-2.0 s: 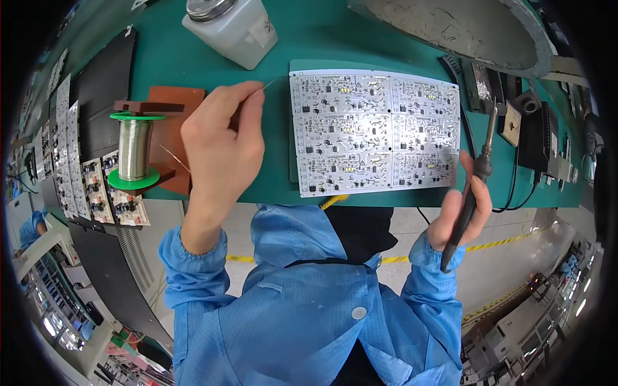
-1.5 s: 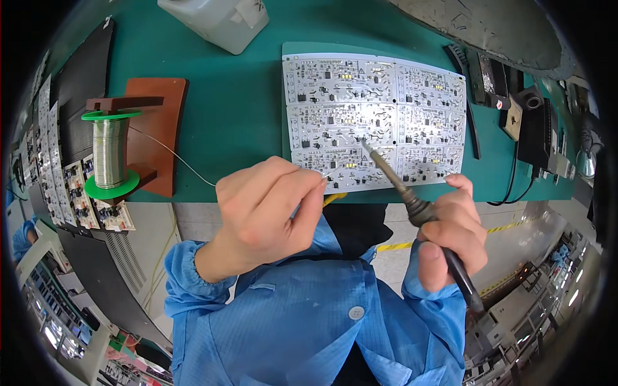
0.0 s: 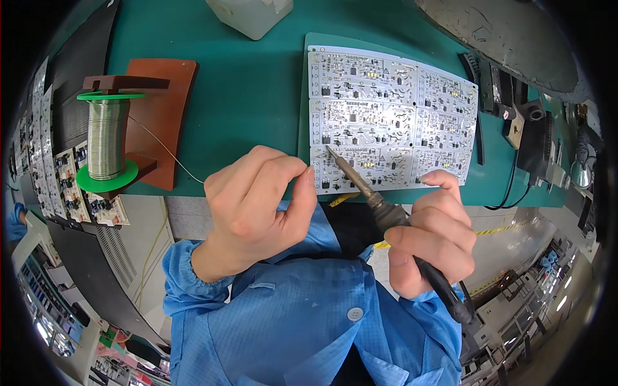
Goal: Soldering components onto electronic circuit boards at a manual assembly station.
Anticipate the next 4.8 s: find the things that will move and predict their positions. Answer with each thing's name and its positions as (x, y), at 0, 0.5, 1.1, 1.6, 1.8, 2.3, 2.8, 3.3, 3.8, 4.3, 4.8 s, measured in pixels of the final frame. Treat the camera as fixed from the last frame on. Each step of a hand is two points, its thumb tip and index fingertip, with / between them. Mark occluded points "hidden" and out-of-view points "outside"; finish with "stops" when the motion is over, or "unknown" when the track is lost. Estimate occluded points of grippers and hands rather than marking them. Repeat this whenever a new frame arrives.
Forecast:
soldering iron: (389, 216) (406, 219) (385, 218) (412, 210) (415, 191) (399, 169) (415, 164) (437, 161) (393, 124) (391, 124) (450, 158)
solder wire strand: (182, 166) (178, 169) (180, 169) (172, 158) (171, 144) (177, 141) (173, 136) (172, 127) (175, 125) (176, 126) (170, 131)
left hand: (299, 169)/(299, 169) (295, 178)/(292, 180) (300, 174)/(297, 173) (286, 158)/(288, 158) (296, 135)/(295, 133) (304, 127)/(305, 124) (290, 118)/(295, 114) (293, 101)/(294, 100) (295, 86)/(295, 85) (297, 87)/(298, 85) (288, 116)/(288, 116)
right hand: (389, 249)/(388, 234) (405, 248)/(405, 237) (389, 243)/(389, 235) (410, 241)/(413, 224) (411, 225)/(416, 202) (399, 196)/(403, 181) (416, 195)/(421, 175) (438, 194)/(442, 170) (390, 152)/(396, 129) (390, 152)/(396, 129) (452, 190)/(455, 166)

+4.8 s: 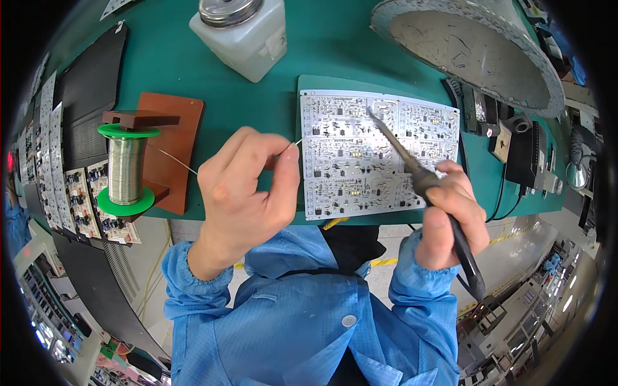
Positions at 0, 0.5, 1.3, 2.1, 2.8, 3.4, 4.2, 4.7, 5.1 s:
soldering iron: (426, 183) (483, 167) (459, 209) (422, 236) (419, 237) (438, 202) (432, 200) (443, 202) (430, 202)
solder wire strand: (183, 164) (189, 175) (219, 178) (246, 166) (246, 170) (246, 143) stops
left hand: (285, 151)/(285, 153) (287, 169)/(282, 167) (316, 185)/(325, 183) (360, 192)/(371, 189) (350, 196)/(362, 192) (363, 159)/(377, 153) (361, 160)/(375, 152) (355, 161)/(372, 157) (352, 160)/(369, 158)
right hand: (427, 212)/(431, 190) (477, 170)/(487, 151) (441, 241)/(453, 219) (416, 259)/(418, 248) (414, 261)/(416, 250) (433, 229)/(437, 212) (427, 225)/(431, 209) (441, 229)/(443, 212) (433, 227)/(433, 210)

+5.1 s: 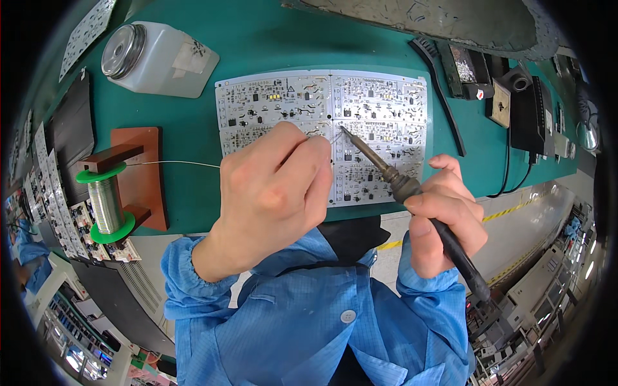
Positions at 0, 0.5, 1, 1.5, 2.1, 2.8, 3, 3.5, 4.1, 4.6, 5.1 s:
soldering iron: (406, 190) (406, 189) (429, 179) (421, 138) (413, 131) (480, 148) (439, 149) (409, 132) (465, 119) (477, 125) (479, 126)
solder wire strand: (191, 162) (191, 161) (182, 161) (178, 134) (181, 134) (179, 155) (187, 147) (184, 142) (201, 197) (190, 216) (205, 134)
left hand: (311, 153)/(325, 149) (315, 153)/(326, 147) (308, 145)/(320, 140) (314, 103)/(322, 97) (318, 98)/(324, 91) (309, 114)/(314, 112) (316, 105)/(320, 101) (317, 100)/(323, 95) (311, 166)/(319, 161) (253, 164)/(257, 152) (200, 155)/(206, 134)
right hand: (411, 220)/(410, 200) (409, 217)/(410, 199) (432, 211)/(432, 188) (422, 168)/(425, 146) (415, 158)/(418, 138) (475, 174)/(479, 151) (435, 181)/(444, 157) (410, 161)/(414, 141) (450, 135)/(463, 113) (465, 138)/(475, 119) (468, 139)/(480, 120)

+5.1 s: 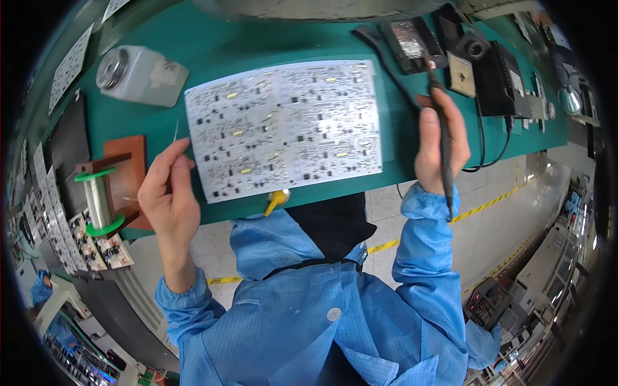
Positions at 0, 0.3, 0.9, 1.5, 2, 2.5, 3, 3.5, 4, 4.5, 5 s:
soldering iron: (437, 96) (442, 97) (422, 98) (444, 127) (447, 133) (463, 158) (422, 125) (418, 127) (419, 126) (421, 122) (440, 155)
solder wire strand: (176, 131) (138, 201) (183, 191) stops
white circuit board panel: (284, 128) (284, 128) (282, 127) (300, 189) (304, 197) (221, 268) outside outside stops
white circuit board panel: (116, 7) (116, 7) (116, 7) (116, 7) (116, 7) (116, 7) (116, 7) outside outside hidden (251, 173)
small orange sticker: hidden hidden hidden hidden hidden outside outside outside outside hidden (249, 182)
left hand: (179, 158)/(183, 140) (191, 153)/(194, 141) (218, 160)/(193, 148) (202, 205)/(137, 187) (195, 200)/(153, 169) (157, 318)/(112, 302) unknown
right hand: (428, 110)/(438, 92) (430, 118)/(443, 94) (389, 127)/(425, 96) (395, 171)/(449, 125) (404, 178)/(451, 134) (406, 225)/(472, 173) (390, 164)/(426, 128) (387, 169)/(422, 131) (389, 169)/(423, 132) (391, 158)/(426, 124) (408, 207)/(449, 156)

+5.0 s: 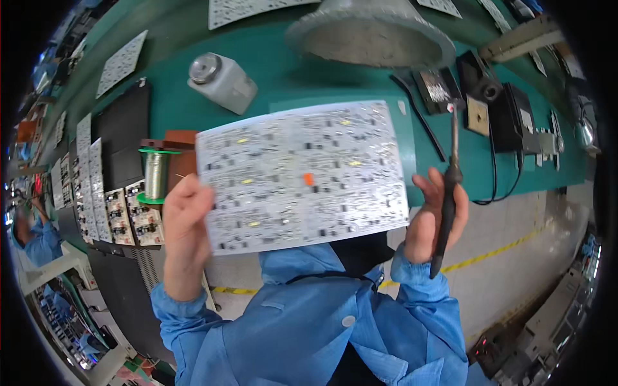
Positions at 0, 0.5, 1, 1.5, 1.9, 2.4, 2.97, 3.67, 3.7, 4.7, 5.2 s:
soldering iron: (452, 179) (439, 144) (441, 145) (443, 145) (444, 145) (447, 145) (447, 147) (424, 169) (419, 171) (384, 161) (390, 163)
white circuit board panel: (304, 178) (349, 149) (350, 149) (350, 151) (350, 152) (355, 152) (354, 156) (349, 150) stops
small orange sticker: (308, 179) (362, 149) hidden hidden hidden hidden hidden hidden hidden hidden hidden
left hand: (203, 193)/(210, 189) (295, 157)/(288, 153) (356, 155)/(357, 150) (360, 157)/(363, 155) (207, 139)/(212, 128) (226, 133)/(228, 126) (237, 134)/(238, 128) (224, 155)/(222, 144) (229, 160)/(227, 150) (286, 163)/(286, 150) (286, 164)/(286, 152)
right hand: (424, 220)/(459, 181) (410, 169)/(436, 145) (410, 170)/(437, 147) unknown

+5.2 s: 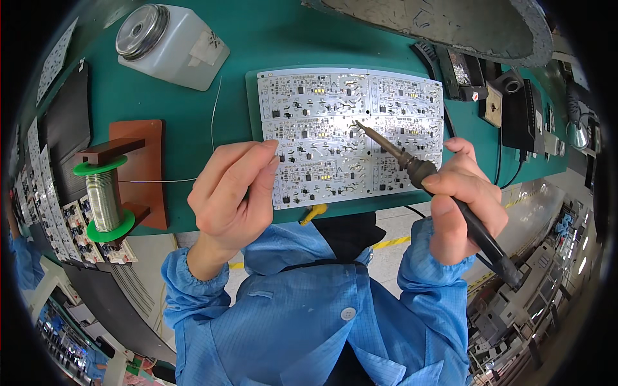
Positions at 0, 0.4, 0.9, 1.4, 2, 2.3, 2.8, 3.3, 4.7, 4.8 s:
soldering iron: (422, 174) (417, 175) (418, 177) (490, 133) (499, 148) (489, 182) (475, 225) (471, 232) stops
white circuit board panel: (354, 136) (354, 136) (354, 136) (354, 136) (383, 138) (368, 181) (344, 200) (338, 203) stops
left hand: (270, 157)/(272, 144) (269, 157)/(270, 144) (266, 155)/(266, 142) (249, 147)/(247, 135) (243, 153)/(239, 148) (222, 155)/(223, 133) (247, 216)/(265, 192) (288, 198)/(317, 187) (303, 204)/(334, 203) (309, 205)/(336, 199)
right hand: (431, 194)/(429, 180) (428, 200)/(425, 183) (426, 202)/(425, 183) (476, 157)/(491, 130) (449, 166)/(500, 150) (450, 204)/(491, 193) (468, 251)/(435, 197) (467, 263)/(439, 198) stops

